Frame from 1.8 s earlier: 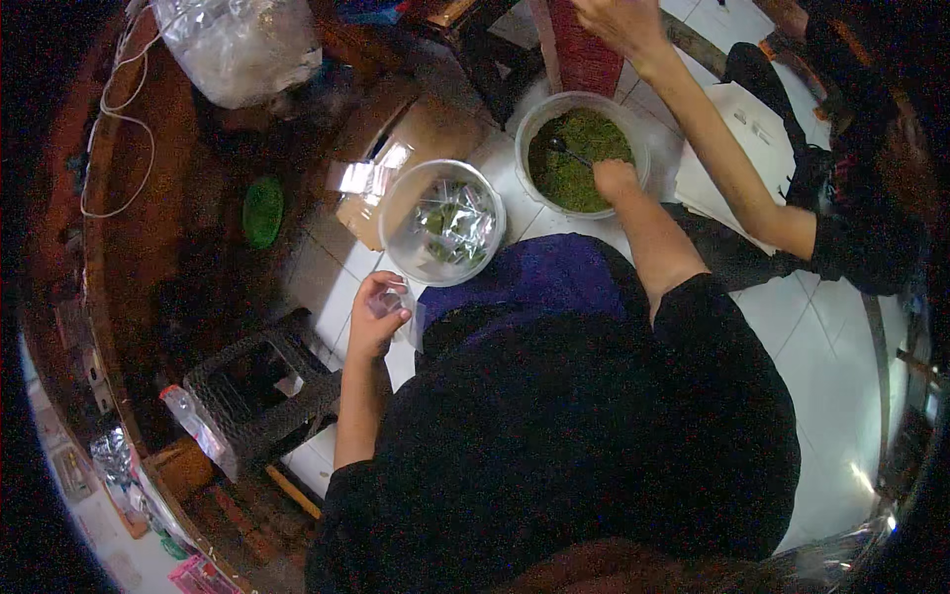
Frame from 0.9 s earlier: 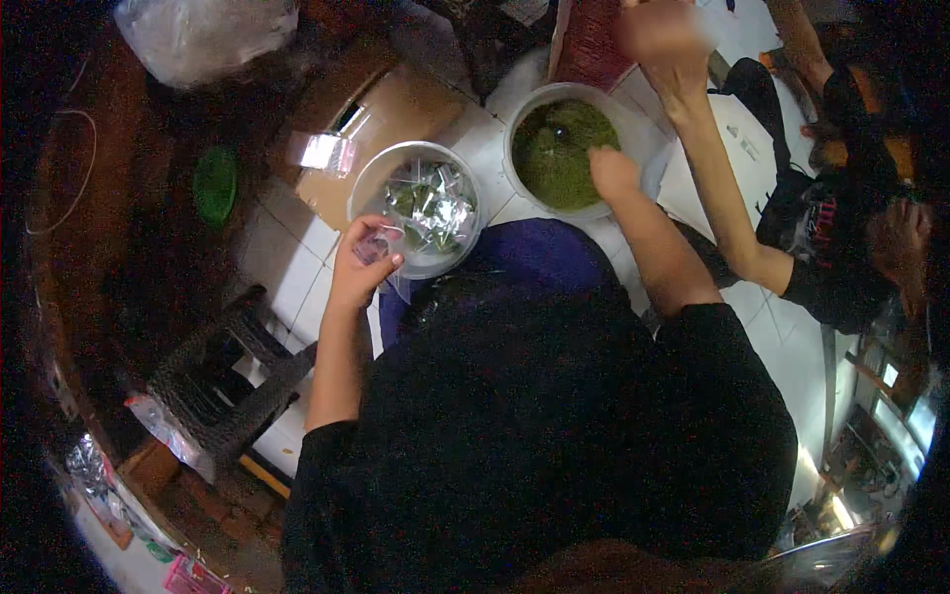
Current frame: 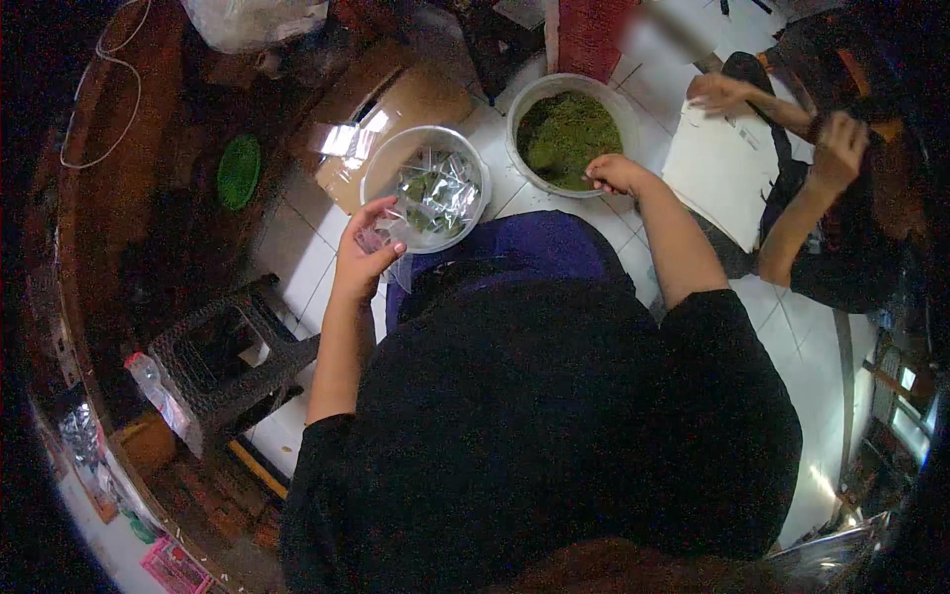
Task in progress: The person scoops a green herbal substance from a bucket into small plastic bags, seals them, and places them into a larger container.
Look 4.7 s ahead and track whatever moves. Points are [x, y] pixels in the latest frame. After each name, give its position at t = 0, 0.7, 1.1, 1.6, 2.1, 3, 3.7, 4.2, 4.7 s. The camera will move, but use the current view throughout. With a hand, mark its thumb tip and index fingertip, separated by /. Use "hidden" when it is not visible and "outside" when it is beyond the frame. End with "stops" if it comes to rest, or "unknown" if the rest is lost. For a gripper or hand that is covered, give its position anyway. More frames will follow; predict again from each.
metal spoon: [576, 178] [579, 180] [589, 159] [491, 156] [400, 168] [567, 129] [567, 129] hidden hidden
small clear plastic bag: [383, 242] [388, 236] [400, 205] [422, 182] [392, 179] [339, 201] [376, 250] [405, 306] [412, 325]
left hand: [407, 248]/[392, 200] [416, 248]/[395, 206] [418, 215]/[401, 183] [434, 197]/[415, 162] [412, 181]/[383, 151] [290, 207]/[302, 156] [334, 237]/[341, 238] [378, 297]/[377, 294] [397, 317]/[394, 309]
right hand: [589, 169]/[587, 175] [593, 178]/[590, 184] [606, 153]/[604, 159] [552, 147]/[552, 152] [445, 174]/[445, 166] [606, 134]/[610, 128] [413, 269]/[412, 250] [416, 298]/[421, 284] [420, 316]/[425, 300]

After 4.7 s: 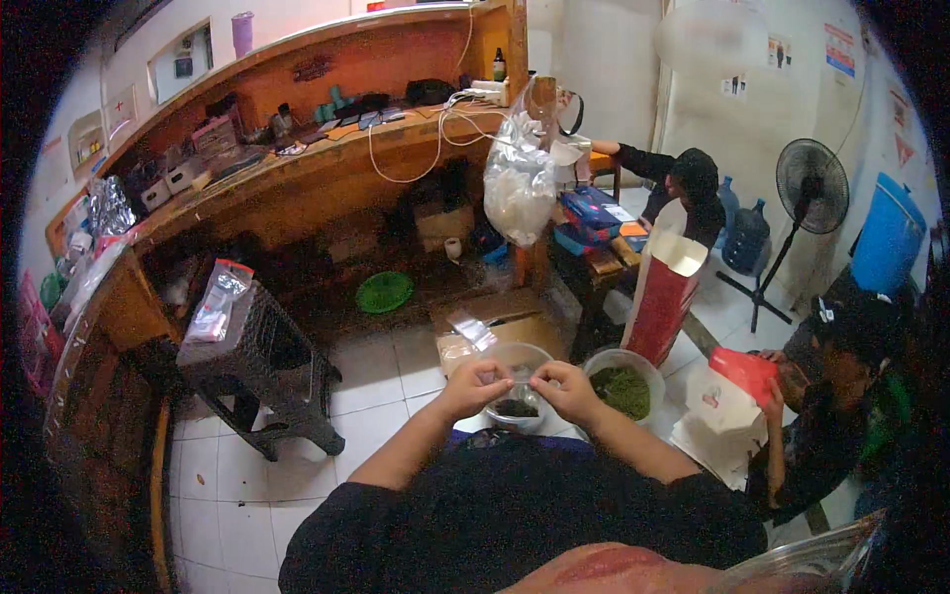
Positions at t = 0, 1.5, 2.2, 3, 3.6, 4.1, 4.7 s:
small clear plastic bag: [517, 396] [591, 325] [512, 403] hidden hidden hidden hidden
small clear plastic bag: hidden [454, 373] [404, 418] [480, 373] [541, 334] [534, 377] [529, 414]
left hand: [513, 385]/[509, 384] [457, 365]/[464, 367] [398, 400]/[412, 405] [453, 341]/[459, 341] [549, 326]/[552, 321] [545, 360]/[534, 352] [535, 405]/[534, 411]
right hand: [532, 385]/[535, 384] [597, 343]/[589, 336] [516, 417]/[517, 408] [508, 376]/[515, 382] [546, 338]/[540, 337] [554, 386]/[555, 398] [536, 399]/[529, 409]

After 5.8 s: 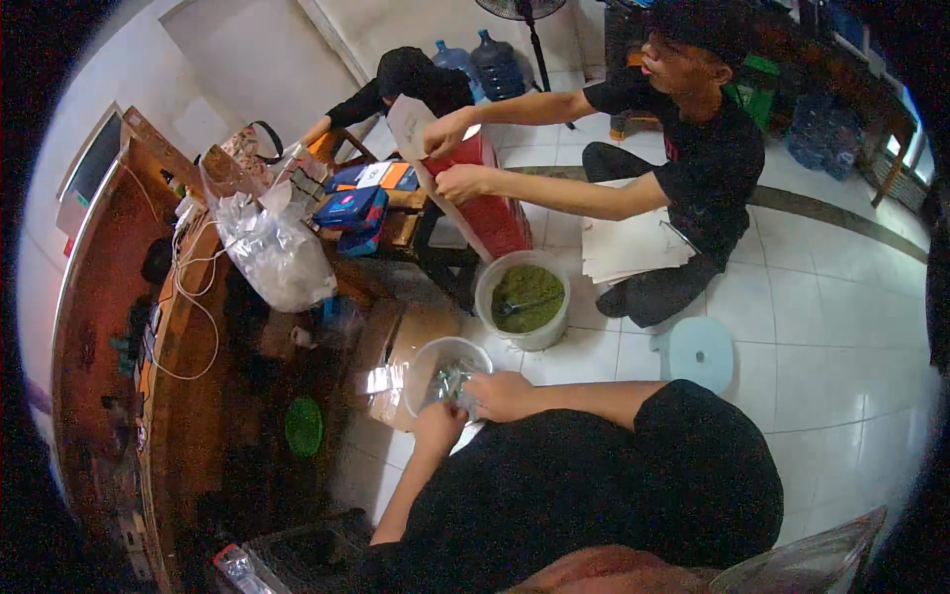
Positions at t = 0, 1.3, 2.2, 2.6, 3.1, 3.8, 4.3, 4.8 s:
metal spoon: [527, 306] [519, 304] [526, 329] [531, 324] [534, 322] [489, 324] [454, 363] [411, 371]
small clear plastic bag: [465, 401] [443, 427] [421, 421] [421, 421] [423, 424] [431, 380] [439, 381] [421, 380]
left hand: [463, 412]/[453, 411] [458, 437]/[448, 423] [433, 426]/[426, 416] [430, 425]/[425, 406] [440, 430]/[423, 415] [442, 387]/[425, 372] [449, 392]/[429, 374] [432, 378]/[413, 370]
right hand: [477, 410]/[479, 399] [531, 307]/[530, 303] [540, 328]/[544, 326] [544, 317]/[540, 320] [540, 321]/[538, 323] [513, 306]/[511, 311] [471, 345]/[472, 348] [431, 362]/[430, 357]

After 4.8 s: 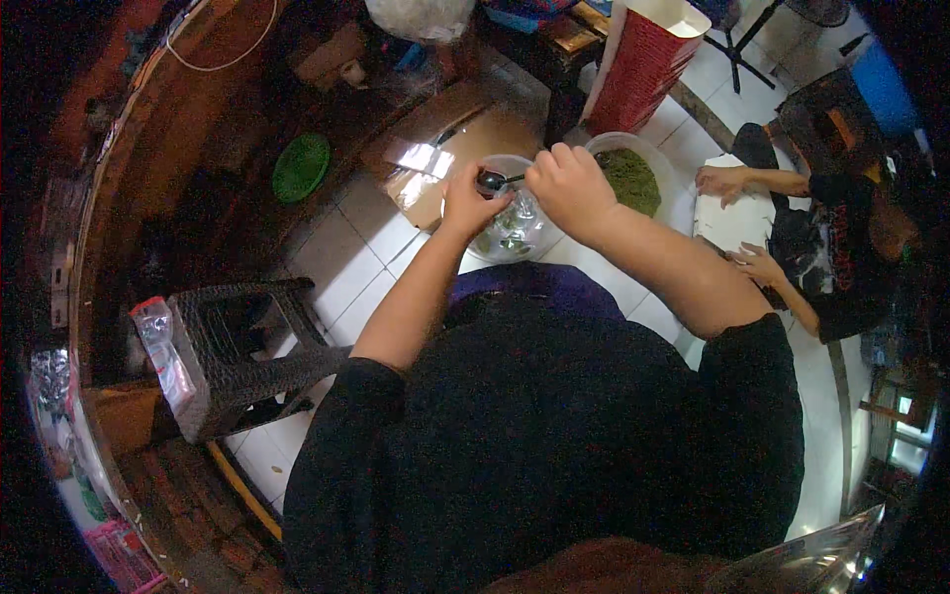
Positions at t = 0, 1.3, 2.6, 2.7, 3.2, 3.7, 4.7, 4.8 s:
metal spoon: [509, 180] [601, 164] [636, 200] stops
small clear plastic bag: [494, 192] [479, 205] [537, 192] [533, 207] [527, 219] [528, 223] [529, 244] [525, 243]
left hand: [511, 197]/[492, 175] [473, 182]/[470, 166] [527, 214]/[522, 209] [531, 221]/[526, 213] [508, 212]/[507, 211] [514, 223]/[510, 223] [528, 241]/[518, 240] [532, 245]/[522, 243]
right hand: [546, 188]/[547, 182] [646, 192]/[643, 189] [548, 208]/[546, 200] [548, 212]/[545, 205] [549, 227]/[549, 224] [542, 234]/[544, 230] [540, 249]/[546, 246] [538, 253]/[544, 248]

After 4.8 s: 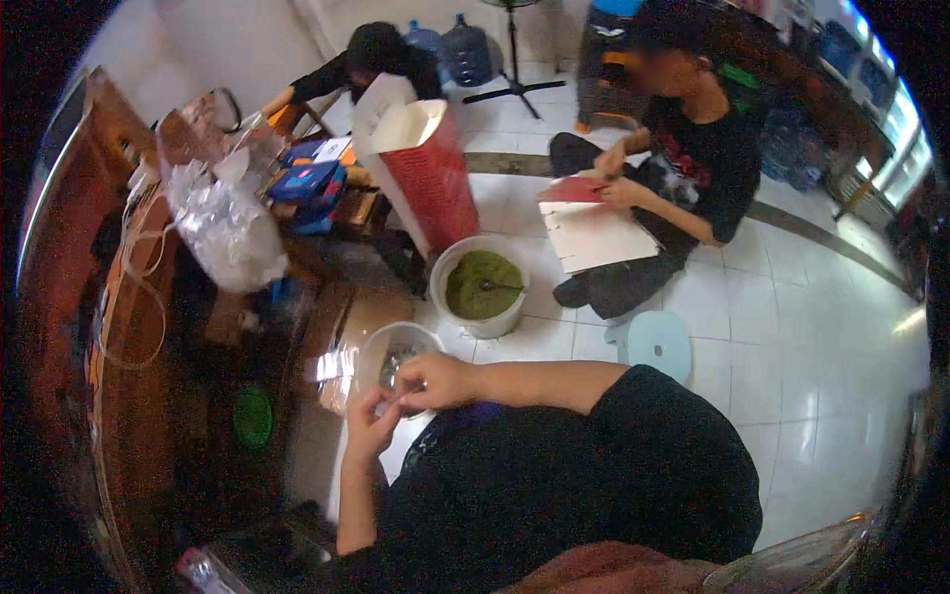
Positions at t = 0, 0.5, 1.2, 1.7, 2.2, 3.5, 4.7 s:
small clear plastic bag: [395, 399] [396, 394] [459, 371] hidden hidden hidden hidden
small stack of empty plastic bags: [335, 367] [335, 367] [335, 367] [335, 367] [331, 364] [346, 378] [234, 583]
left hand: [401, 398]/[394, 400] [388, 405]/[384, 406] [360, 441]/[357, 441] [367, 371]/[359, 367] [360, 367]/[358, 367] [346, 390]/[346, 383] [392, 589]/outside
right hand: [406, 401]/[412, 394] [421, 390]/[426, 381] [470, 364]/[461, 351] [601, 378]/[600, 372] [615, 375]/[615, 370] [621, 360]/[626, 350] [661, 401]/[681, 365]

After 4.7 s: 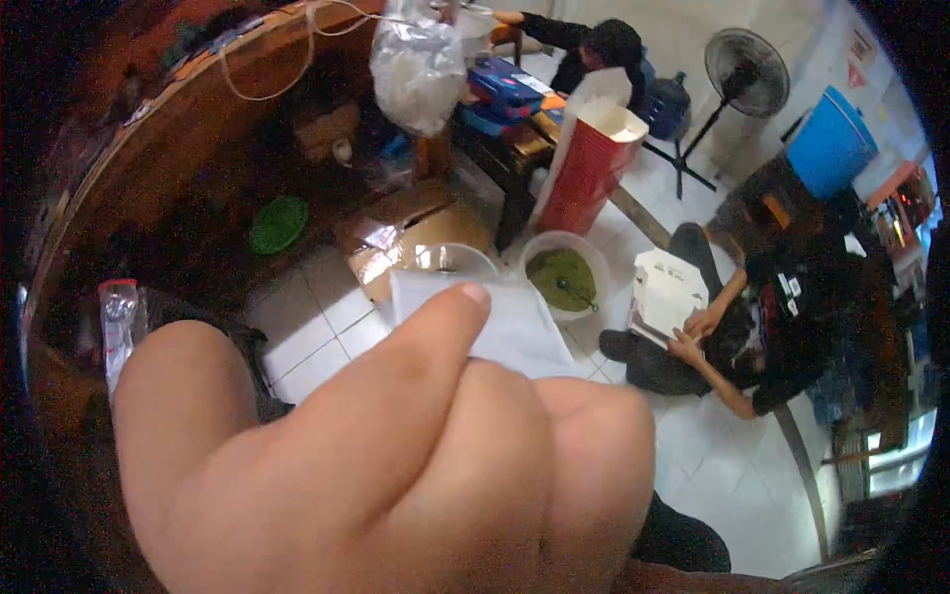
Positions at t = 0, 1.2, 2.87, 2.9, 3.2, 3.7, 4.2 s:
small stack of empty plastic bags: [490, 319] [395, 360] [383, 365] [386, 364] [371, 364] [334, 314] [419, 268]
left hand: [529, 458]/[528, 460] [387, 368]/[390, 374] [377, 375]/[379, 383] [376, 374]/[378, 383] [350, 369]/[355, 372] [323, 308]/[332, 315] [424, 288]/[427, 282]
right hand: [609, 479]/[643, 466] [623, 443]/[644, 448] [622, 442]/[641, 443] [623, 441]/[642, 443] [608, 458]/[620, 453] [621, 495]/[630, 474] [445, 276]/[441, 264]

